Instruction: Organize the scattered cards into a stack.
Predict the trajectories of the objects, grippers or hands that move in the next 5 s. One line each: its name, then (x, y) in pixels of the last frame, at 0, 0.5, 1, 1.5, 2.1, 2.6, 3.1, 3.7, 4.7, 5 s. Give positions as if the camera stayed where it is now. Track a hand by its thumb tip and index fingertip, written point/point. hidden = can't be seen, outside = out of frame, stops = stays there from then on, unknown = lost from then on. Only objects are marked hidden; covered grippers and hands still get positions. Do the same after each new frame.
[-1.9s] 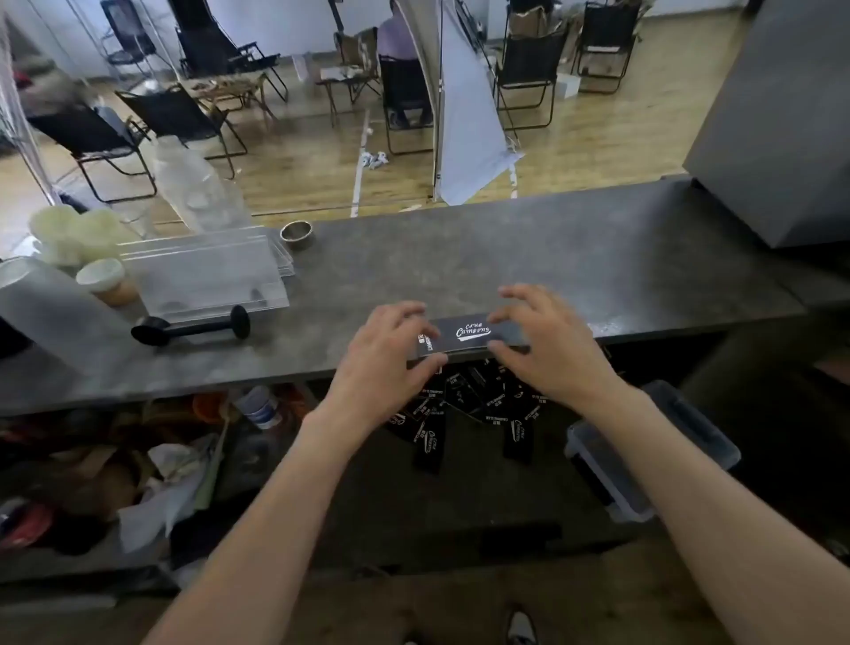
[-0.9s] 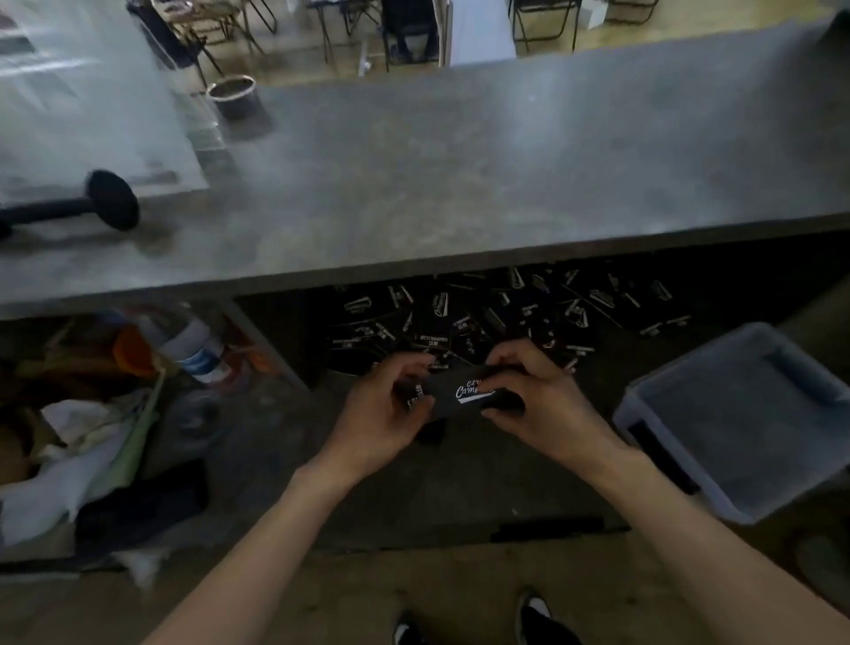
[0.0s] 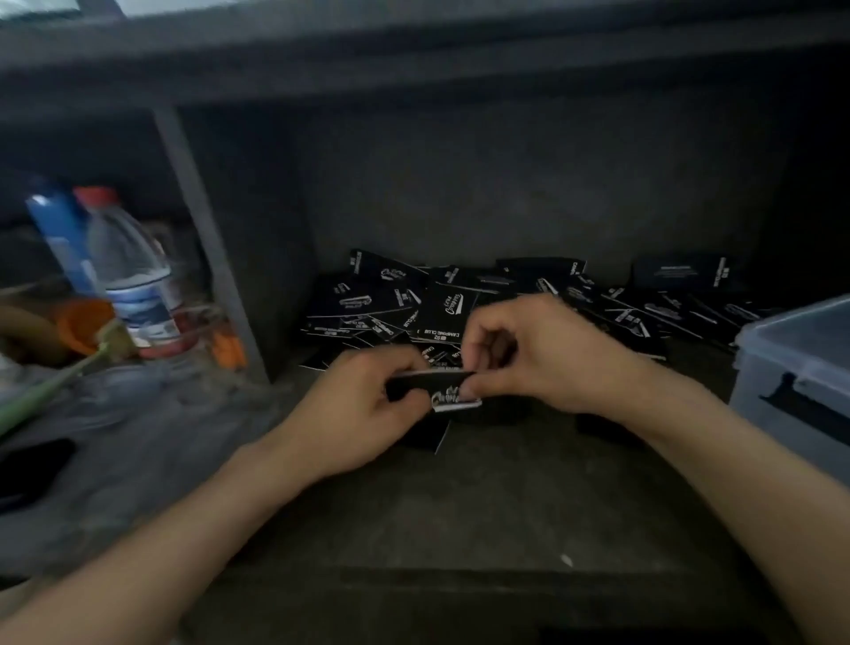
stack of black cards: (449, 392) (451, 421) (447, 420) (500, 401) (489, 392) (485, 407) (480, 399) (477, 407) stops
black printed card: hidden hidden hidden (542, 332) (540, 307) (508, 316) hidden hidden hidden hidden
black printed card: hidden hidden hidden hidden hidden hidden hidden (476, 311) (523, 321) (508, 375)
left hand: (430, 392)/(433, 394) (417, 423)/(430, 407) (417, 420)/(418, 425) (472, 400)/(470, 408) (458, 397)/(457, 388) (451, 414)/(447, 390) (444, 399)/(458, 381) (441, 408)/(445, 395) (450, 414)/(444, 398) (452, 417)/(439, 344)
right hand: (458, 398)/(466, 370) (460, 322)/(443, 296) (525, 323)/(547, 297) (520, 325)/(535, 304) (542, 285)/(544, 265) (526, 313)/(531, 311) (517, 283)/(495, 265) (500, 293)/(493, 298) (513, 305)/(503, 300) (489, 362)/(478, 372)

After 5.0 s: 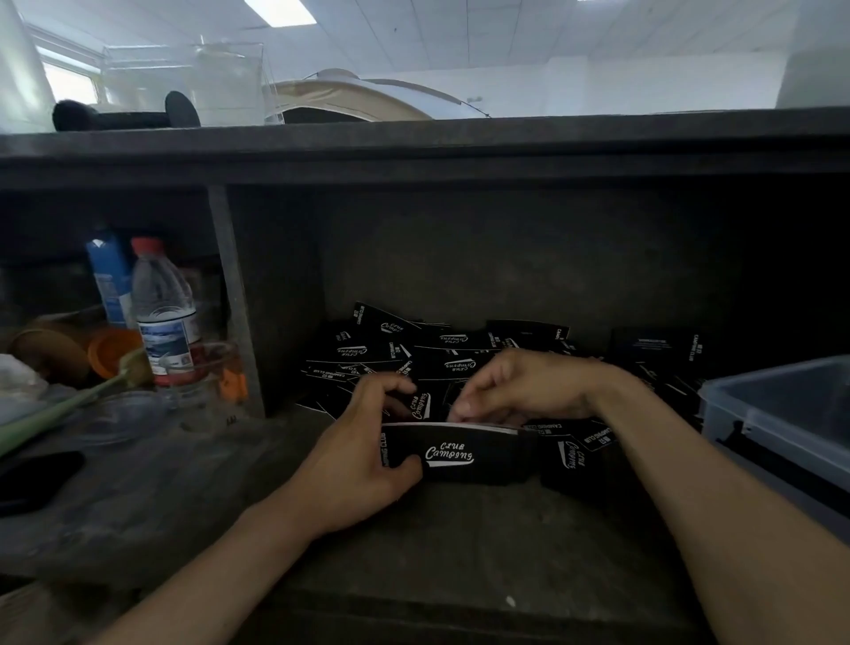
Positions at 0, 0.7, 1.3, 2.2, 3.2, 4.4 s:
black printed card: hidden (470, 388) (462, 371) hidden hidden hidden
black printed card: hidden hidden hidden (480, 366) (519, 345) (490, 351)
left hand: (424, 460)/(417, 393) (422, 460)/(432, 443) (409, 447)/(411, 423) (415, 455)/(421, 432) (414, 448)/(414, 431) (416, 453)/(429, 417)
right hand: (461, 413)/(453, 421) (466, 412)/(469, 371) (480, 351)/(473, 336) (475, 368)/(476, 365) (508, 349)/(521, 288) (516, 328)/(525, 314)

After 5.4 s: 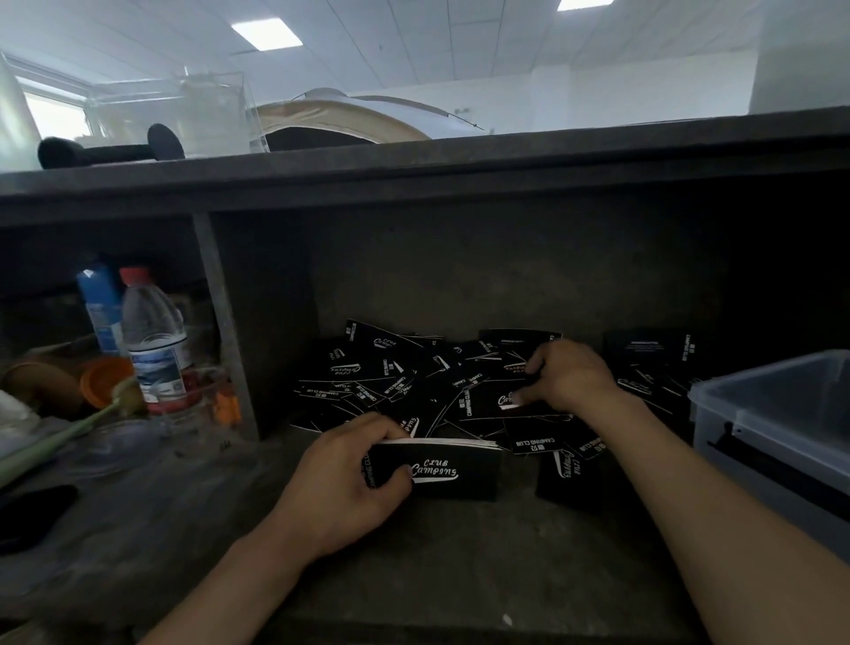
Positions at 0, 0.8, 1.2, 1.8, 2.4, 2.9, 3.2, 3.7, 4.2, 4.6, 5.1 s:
stack of black cards: (432, 469) (436, 464) (433, 468) (434, 469) (429, 458) (433, 469) (427, 468) (383, 476) (390, 422) (406, 444) (406, 454)
black printed card: hidden (531, 412) (533, 421) (498, 367) hidden hidden hidden hidden hidden hidden hidden
black printed card: hidden hidden hidden hidden hidden (541, 410) (476, 370) hidden hidden hidden hidden
black printed card: hidden hidden hidden hidden hidden hidden hidden hidden (454, 382) (441, 403) hidden
left hand: (413, 468)/(414, 457) (418, 477)/(430, 427) (415, 478)/(412, 446) (416, 478)/(410, 442) (414, 473)/(409, 419) (415, 478)/(411, 445) (409, 477)/(401, 440) (361, 486)/(376, 441) (374, 421)/(384, 396) (384, 462)/(390, 418) (374, 461)/(399, 420)
right hand: (511, 401)/(527, 377) (523, 394)/(542, 393) (531, 424)/(568, 384) (493, 371)/(519, 293) (492, 363)/(497, 382) (539, 393)/(548, 383) (504, 365)/(498, 327) (440, 418)/(410, 404) (460, 391)/(458, 366) (473, 406)/(459, 390) (485, 412)/(444, 391)

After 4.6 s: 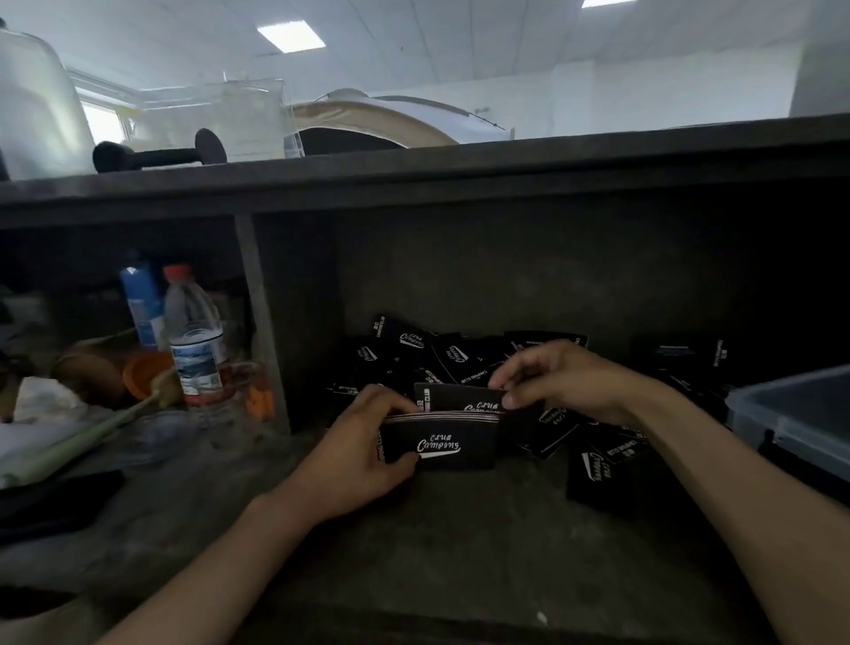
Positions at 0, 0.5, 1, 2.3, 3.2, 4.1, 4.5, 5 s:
black printed card: hidden (493, 396) (515, 395) hidden hidden hidden hidden hidden
left hand: (415, 458)/(421, 415) (406, 457)/(431, 418) (417, 457)/(422, 418) (423, 463)/(426, 441) (419, 470)/(412, 435) stops
right hand: (504, 407)/(489, 390) (513, 412)/(471, 390) (499, 392)/(489, 365) (513, 410)/(530, 380) (492, 396)/(451, 378) (489, 425)/(478, 390) (501, 420)/(487, 391) (497, 418)/(506, 374)

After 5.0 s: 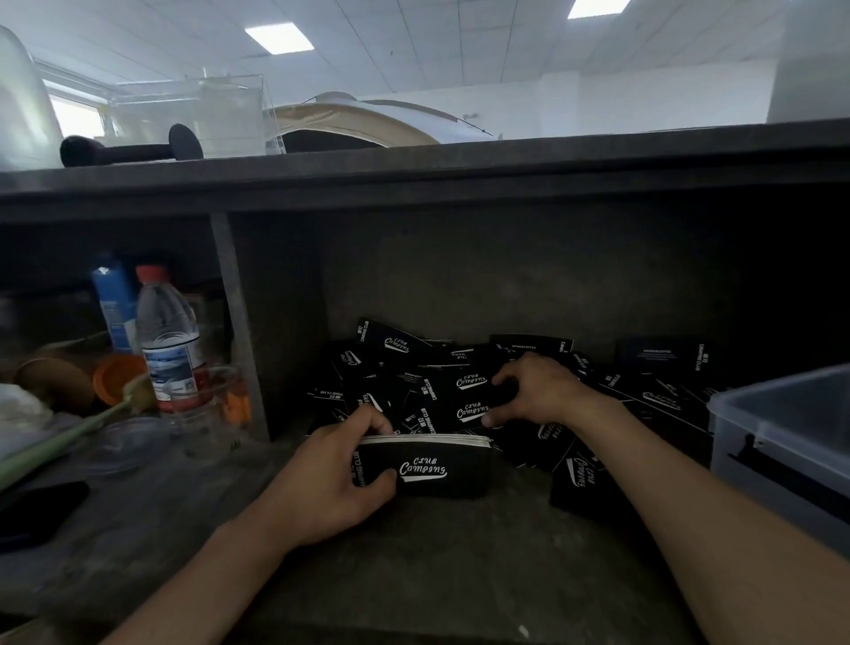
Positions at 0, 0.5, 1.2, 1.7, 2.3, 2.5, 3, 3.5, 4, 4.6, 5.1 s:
black printed card: (471, 380) (471, 380) (479, 402) (457, 384) hidden hidden hidden hidden hidden hidden hidden
black printed card: hidden hidden hidden hidden (497, 392) (487, 361) (503, 349) (437, 396) hidden hidden hidden
black printed card: hidden hidden hidden hidden hidden hidden (531, 448) (531, 448) (531, 448) (544, 401) hidden
left hand: (398, 473)/(390, 447) (401, 470)/(398, 430) (401, 469)/(410, 440) (402, 469)/(407, 410) (406, 473)/(419, 422) (390, 457)/(406, 440) (380, 451)/(408, 422) (379, 458)/(389, 387) (382, 459)/(409, 414) (390, 466)/(408, 424) (389, 465)/(401, 401)
right hand: (482, 423)/(491, 378) (487, 427)/(476, 425) (486, 415)/(498, 392) (489, 387)/(487, 374) (490, 421)/(525, 400) (493, 395)/(505, 377) (491, 370)/(513, 320) (461, 378)/(454, 380) (506, 392)/(510, 398) (535, 407)/(551, 378) (452, 383)/(444, 401)

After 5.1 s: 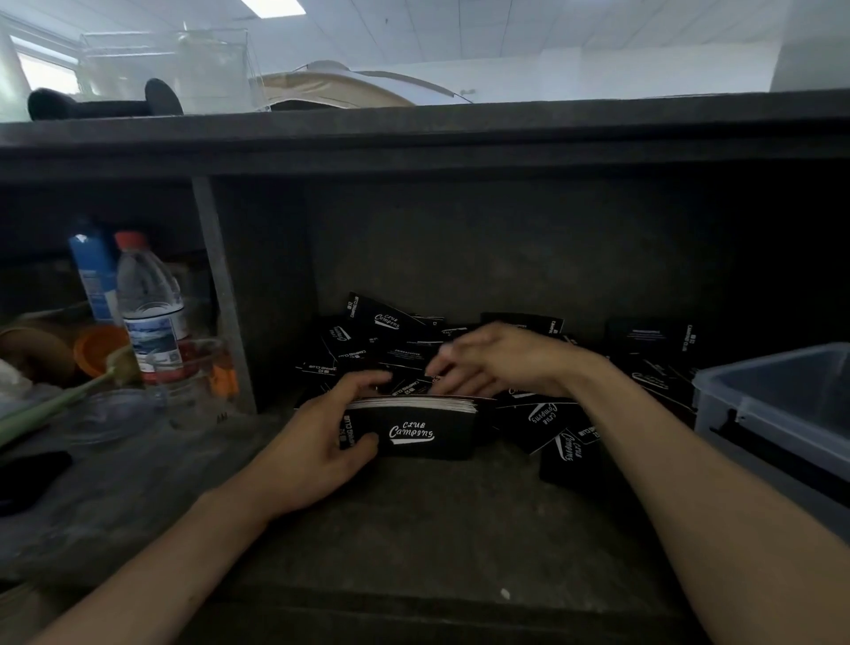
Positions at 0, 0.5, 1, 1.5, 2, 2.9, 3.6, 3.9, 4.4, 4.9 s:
black printed card: hidden hidden hidden hidden hidden hidden hidden hidden (536, 355) (501, 343)
left hand: (377, 437)/(390, 374) (378, 439)/(390, 372) (377, 437)/(396, 401) (379, 438)/(396, 391) (378, 438)/(399, 388) (379, 440)/(393, 396) (381, 436)/(406, 387) stops
right hand: (442, 357)/(433, 375) (523, 365)/(512, 353) (483, 382)/(453, 367) (465, 360)/(463, 347) (502, 374)/(540, 359) (475, 321)/(480, 308) (508, 354)/(511, 341) (509, 379)/(516, 360) (524, 370)/(531, 343) (497, 349)/(485, 312)

